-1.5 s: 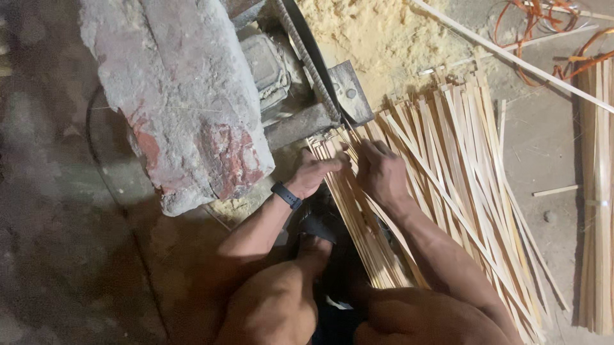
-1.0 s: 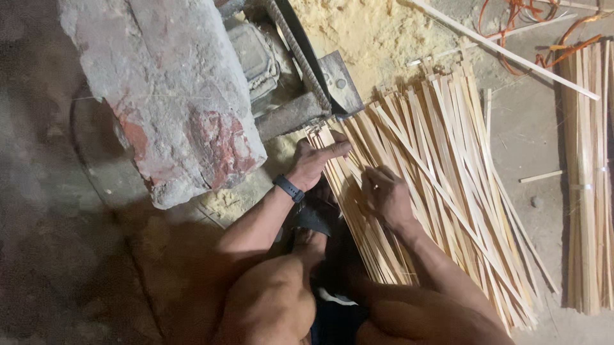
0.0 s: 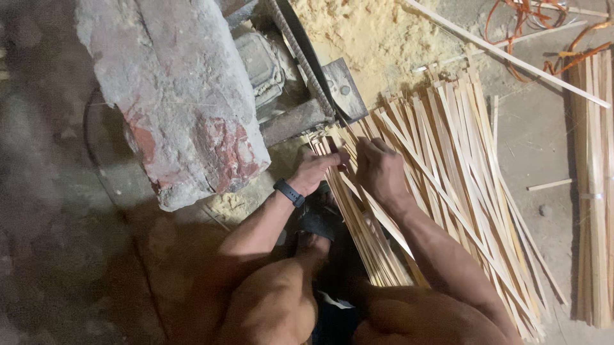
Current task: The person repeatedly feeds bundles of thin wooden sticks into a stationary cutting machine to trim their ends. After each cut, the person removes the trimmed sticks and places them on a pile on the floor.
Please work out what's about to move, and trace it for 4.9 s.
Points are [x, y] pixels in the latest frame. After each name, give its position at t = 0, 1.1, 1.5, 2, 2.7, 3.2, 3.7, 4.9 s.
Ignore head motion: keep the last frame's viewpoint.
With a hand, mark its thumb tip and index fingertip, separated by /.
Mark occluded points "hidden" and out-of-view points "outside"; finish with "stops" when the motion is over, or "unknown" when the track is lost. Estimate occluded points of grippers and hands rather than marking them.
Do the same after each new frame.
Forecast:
left hand: [342, 159]/[345, 156] [333, 154]/[341, 153] [348, 153]/[351, 148] [339, 161]/[344, 158] [344, 155]/[351, 152] [334, 156]/[338, 149] [348, 154]/[349, 147] [337, 151]/[332, 148]
right hand: [365, 146]/[359, 149] [364, 153]/[357, 141] [368, 177]/[365, 172] [369, 155]/[365, 149] [361, 186]/[360, 184] [351, 145]/[347, 142] [375, 168]/[372, 164] [355, 151]/[352, 135]

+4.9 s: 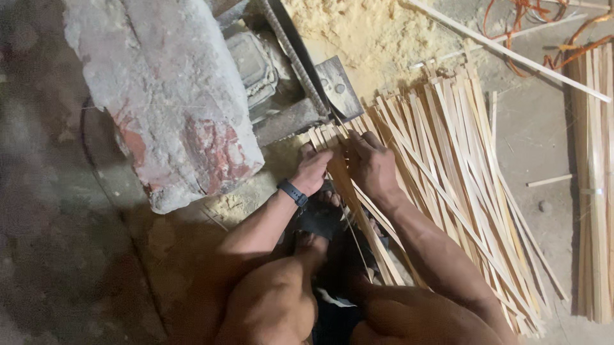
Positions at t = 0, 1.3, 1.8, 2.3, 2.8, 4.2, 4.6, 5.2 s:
left hand: [335, 148]/[330, 145] [344, 152]/[344, 142] [332, 160]/[301, 154] [343, 157]/[338, 151] [331, 156]/[328, 152] [340, 159]/[340, 156] [346, 161]/[347, 158] [335, 155]/[332, 148]
right hand: [352, 148]/[348, 132] [370, 182]/[365, 172] [368, 161]/[366, 150] [368, 158]/[366, 154] [353, 141]/[351, 135] [434, 119]/[423, 122] [366, 180]/[364, 172] [361, 151]/[356, 142]

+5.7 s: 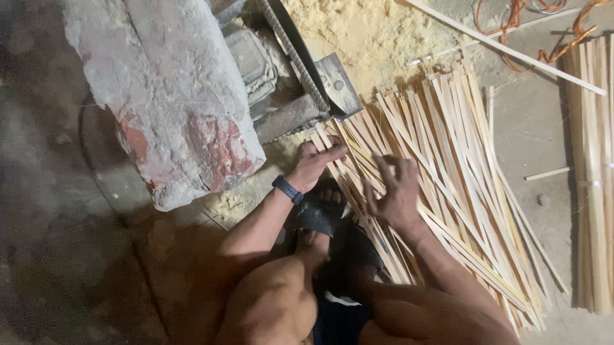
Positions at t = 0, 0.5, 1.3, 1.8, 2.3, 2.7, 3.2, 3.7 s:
bundle of thin wooden sticks: [357, 204] [354, 207] [358, 205] [364, 202] [373, 194] [370, 199] stops
right hand: [368, 174]/[370, 158] [341, 148]/[343, 133] [370, 178]/[365, 176] [347, 149]/[349, 144] [365, 176]/[365, 172] [358, 151]/[359, 150] [379, 174]/[382, 165] [342, 147]/[341, 138]

